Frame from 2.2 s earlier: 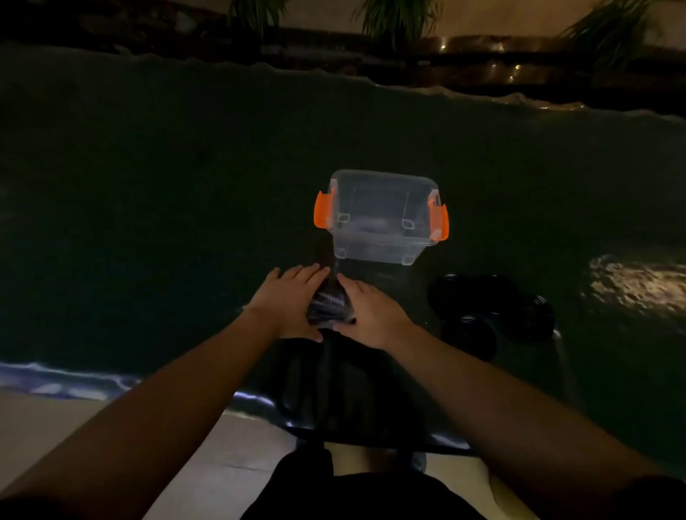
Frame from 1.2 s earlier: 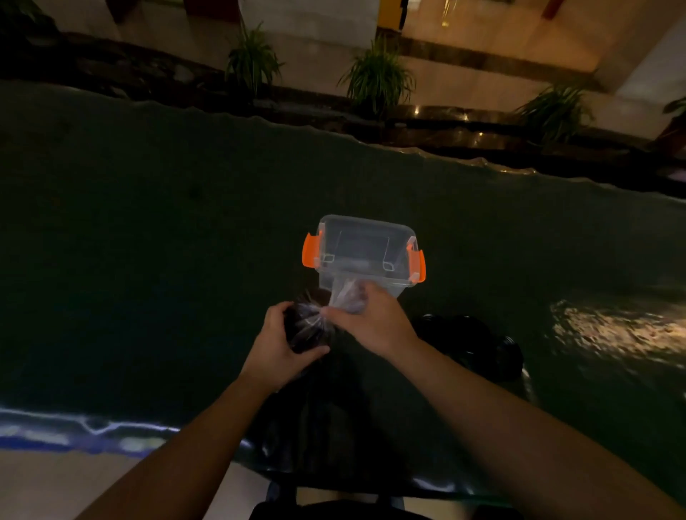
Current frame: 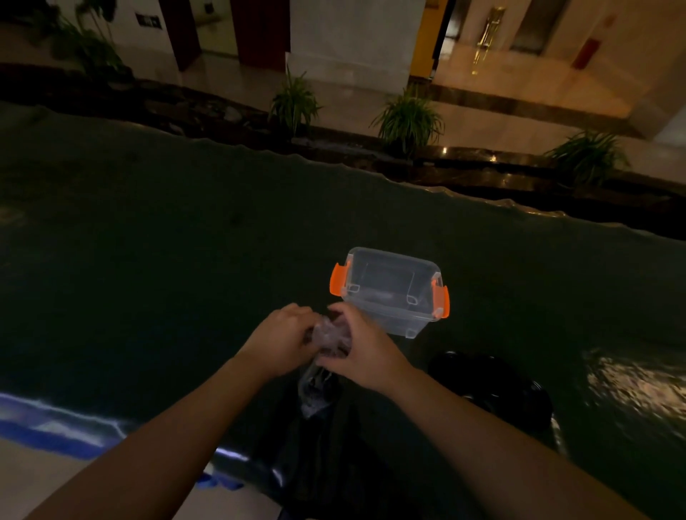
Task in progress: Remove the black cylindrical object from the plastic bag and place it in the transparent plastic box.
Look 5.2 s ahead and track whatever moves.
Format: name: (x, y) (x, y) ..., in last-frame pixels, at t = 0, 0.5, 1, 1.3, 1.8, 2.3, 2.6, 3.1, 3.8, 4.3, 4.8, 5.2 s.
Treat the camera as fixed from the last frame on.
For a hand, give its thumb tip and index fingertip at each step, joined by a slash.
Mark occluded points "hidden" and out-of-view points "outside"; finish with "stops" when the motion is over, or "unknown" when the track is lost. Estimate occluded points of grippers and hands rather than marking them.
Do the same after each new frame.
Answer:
clear plastic bag: (323, 362) (328, 356) (327, 350) (328, 358) (328, 350) (331, 340) (326, 344) (312, 346) (342, 354) (342, 377) (331, 365) (329, 362)
black ribbed cylindrical stack of lids: (320, 375) (326, 358) (327, 350) (329, 350) (328, 349) (326, 343) (326, 343) (321, 349) (333, 345) (341, 375) (334, 368) (332, 366)
black ribbed cylindrical stack of lids: hidden hidden hidden hidden hidden hidden hidden hidden hidden (318, 366) (303, 354) (300, 344)
left hand: (325, 341)/(325, 334) (309, 329)/(308, 326) (315, 329)/(329, 302) (344, 311)/(338, 319) (323, 337)/(320, 292) (318, 378)/(304, 268) (313, 313)/(301, 269) (305, 401)/(284, 322) (317, 379)/(325, 314) (310, 394)/(331, 335) (317, 376)/(310, 321) (311, 366)/(303, 319)
right hand: (319, 360)/(325, 309) (346, 331)/(339, 316) (364, 312)/(358, 310) (369, 314)/(354, 317) (345, 318)/(344, 317) (365, 336)/(350, 292) (353, 323)/(336, 293) (319, 365)/(298, 320) (337, 365)/(332, 316) (354, 379)/(346, 350) (345, 379)/(327, 350) (340, 382)/(326, 338)

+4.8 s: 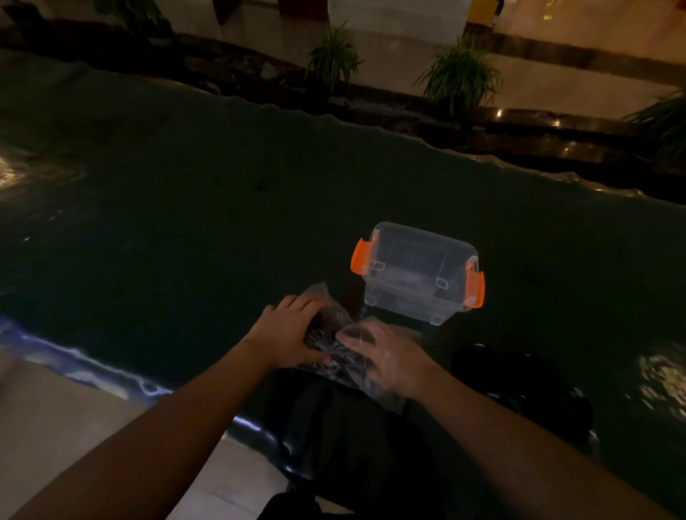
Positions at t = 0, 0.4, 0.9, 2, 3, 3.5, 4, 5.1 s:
clear plastic bag: (345, 348) (344, 345) (345, 349) (358, 339) (358, 334) (356, 332) (359, 333) (371, 337)
black ribbed cylindrical stack of lids: (348, 352) (347, 348) (348, 349) (395, 391) (404, 262) (390, 269) stops
black ribbed cylindrical stack of lids: (316, 335) (315, 323) (311, 326) (325, 324) (317, 322) (313, 320) (314, 313) (349, 330)
left hand: (329, 360)/(326, 301) (323, 347)/(320, 297) (320, 351)/(317, 299) (334, 339)/(342, 308) (328, 340)/(328, 300) (327, 339)/(316, 295) (330, 332)/(309, 284) (359, 353)/(343, 301)
right hand: (359, 365)/(342, 333) (354, 366)/(343, 319) (356, 368)/(337, 325) (398, 383)/(366, 354) (422, 266)/(393, 240) (407, 281)/(375, 259) (408, 284)/(380, 255) (398, 373)/(380, 344)

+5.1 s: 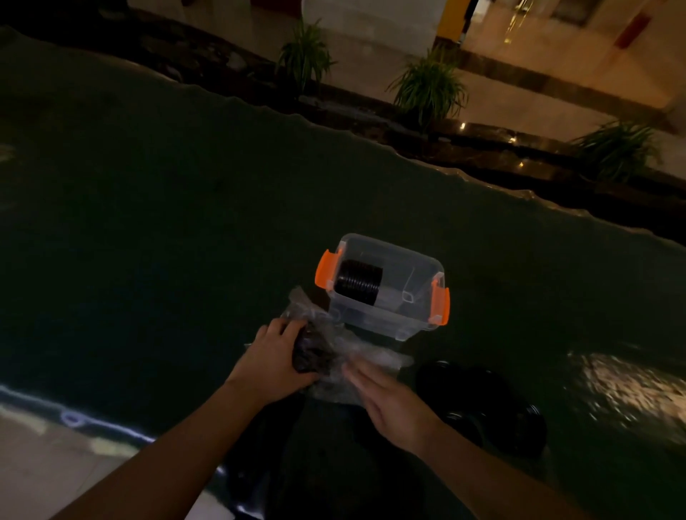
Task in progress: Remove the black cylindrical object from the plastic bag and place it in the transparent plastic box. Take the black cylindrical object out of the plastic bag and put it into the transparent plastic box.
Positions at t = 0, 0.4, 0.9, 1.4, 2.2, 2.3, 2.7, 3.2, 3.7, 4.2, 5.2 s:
clear plastic bag: (334, 354) (334, 354) (328, 350) (329, 351) (301, 332) (310, 331) (326, 334) stops
black ribbed cylindrical stack of lids: (311, 351) (311, 350) (315, 354) (310, 361) (393, 351) (401, 328) (414, 281) (408, 289) (389, 293) stops
left hand: (320, 376)/(306, 318) (317, 382)/(295, 318) (308, 386)/(301, 318) (317, 393)/(291, 318) (290, 352)/(236, 305) (295, 333)/(244, 293) (362, 284)/(349, 250) (380, 300)/(381, 266) (379, 293)/(379, 265) (379, 295)/(378, 267) (480, 400)/(502, 348)
right hand: (362, 397)/(343, 366) (347, 387)/(334, 345) (309, 392)/(319, 320) (311, 379)/(301, 317) (408, 367)/(378, 316) (416, 347)/(388, 293) (430, 298)/(402, 253) (418, 294)/(390, 271) (404, 289)/(381, 273) (400, 295)/(383, 276) (515, 398)/(549, 343)

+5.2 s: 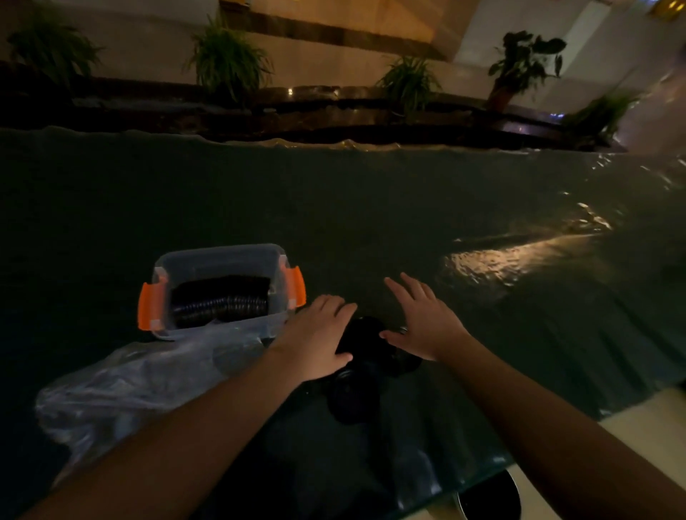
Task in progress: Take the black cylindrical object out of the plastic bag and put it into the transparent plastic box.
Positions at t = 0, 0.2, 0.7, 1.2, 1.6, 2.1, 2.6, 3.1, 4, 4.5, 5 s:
round black lid: (330, 352) (330, 352) (329, 353) (365, 370) (363, 387) (327, 371) (326, 360) (322, 366) (321, 359) (330, 342) (304, 278)
round black lid: (400, 352) (412, 347) (400, 347) (404, 328) (384, 324) (359, 334) (358, 342) (337, 349) (322, 357) (331, 340) (308, 277)
round black lid: (364, 337) (364, 337) (364, 337) (364, 337) (364, 337) (359, 339) (357, 346) (336, 353) (321, 360) (329, 342) (302, 278)
round black lid: (354, 398) (354, 398) (354, 398) (354, 398) (362, 391) (327, 374) (326, 364) (322, 368) (321, 362) (330, 344) (305, 281)
left hand: (352, 353)/(354, 298) (359, 366)/(352, 313) (352, 366)/(339, 325) (385, 388)/(376, 340) (377, 414)/(374, 365) (343, 393)/(330, 342) (344, 392)/(322, 328) (335, 404)/(305, 330) (313, 328)/(297, 285) (256, 303)/(258, 273) (270, 315)/(272, 278)
right hand: (380, 335)/(389, 274) (396, 362)/(404, 299) (390, 369)/(392, 314) (390, 347)/(399, 301) (375, 346)/(381, 297) (354, 358)/(356, 306) (358, 370)/(354, 315) (332, 375)/(337, 334) (313, 386)/(318, 361) (320, 362)/(318, 342) (294, 315)/(294, 293)

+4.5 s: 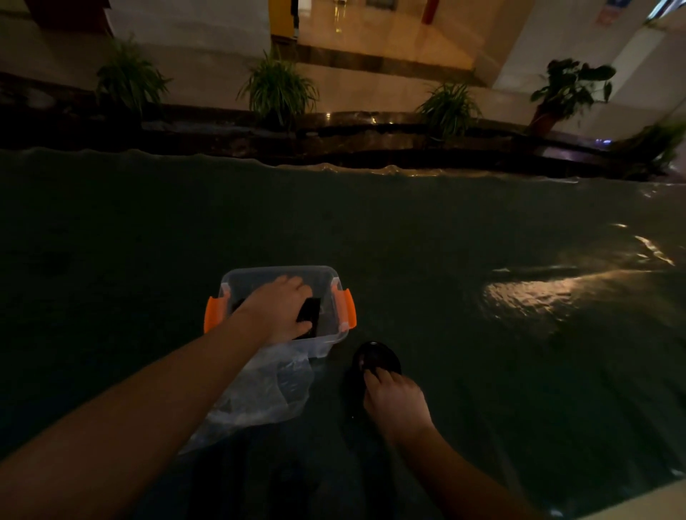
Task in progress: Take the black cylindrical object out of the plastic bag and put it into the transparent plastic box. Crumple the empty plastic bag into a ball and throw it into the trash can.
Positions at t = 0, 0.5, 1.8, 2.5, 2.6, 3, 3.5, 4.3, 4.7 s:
clear plastic bag: (255, 395) (255, 395) (255, 395) (255, 395) (255, 395) (248, 424) (262, 428) (269, 435) (275, 429)
black ribbed cylindrical stack of lids: (304, 316) (302, 317) (291, 314) (301, 313) stops
round black lid: (376, 367) (357, 301) (303, 308) hidden hidden hidden hidden hidden hidden
round black lid: (376, 365) (358, 299) (303, 308) hidden hidden hidden hidden hidden hidden
round black lid: (376, 367) (356, 301) (300, 307) hidden hidden hidden hidden hidden hidden
round black lid: (376, 369) (356, 303) (301, 307) hidden hidden hidden hidden hidden hidden
left hand: (312, 323)/(314, 294) (321, 335)/(323, 299) (308, 325)/(308, 292) (210, 317)/(205, 284) (181, 337)/(181, 307) (191, 464)/(193, 392) (257, 474)/(241, 394) (245, 414)/(236, 384) (256, 409)/(252, 409)
right hand: (368, 387)/(366, 366) (351, 338)/(353, 316) (302, 314)/(307, 297) (264, 312)/(279, 303) (254, 334)/(273, 333) (299, 439)/(297, 428) (258, 442)/(271, 396) (289, 416)/(309, 372) (349, 423)/(358, 385)

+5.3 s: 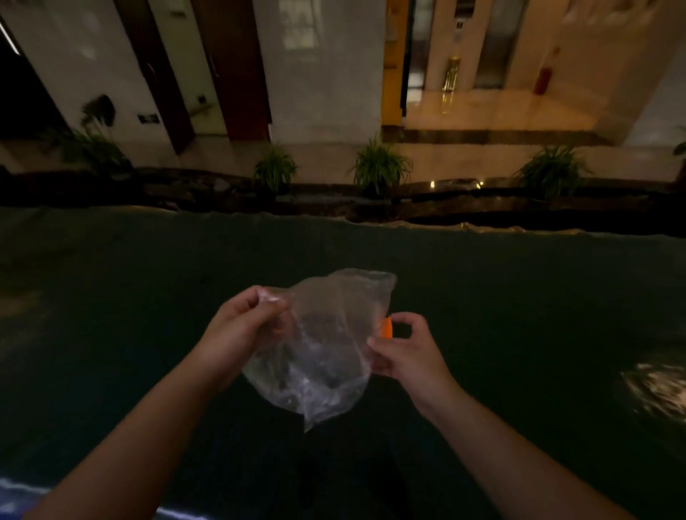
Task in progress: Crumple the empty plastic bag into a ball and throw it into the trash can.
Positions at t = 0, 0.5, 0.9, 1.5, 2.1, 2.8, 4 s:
clear plastic bag: (319, 345) (258, 227) (220, 97) (225, 8) (230, 6) outside outside
left hand: (281, 300)/(288, 307) (227, 209)/(219, 166) (177, 82)/(174, 84) outside (177, 15)/outside outside outside
right hand: (368, 340)/(386, 313) (340, 218)/(340, 180) (308, 15)/(302, 40) outside outside outside outside

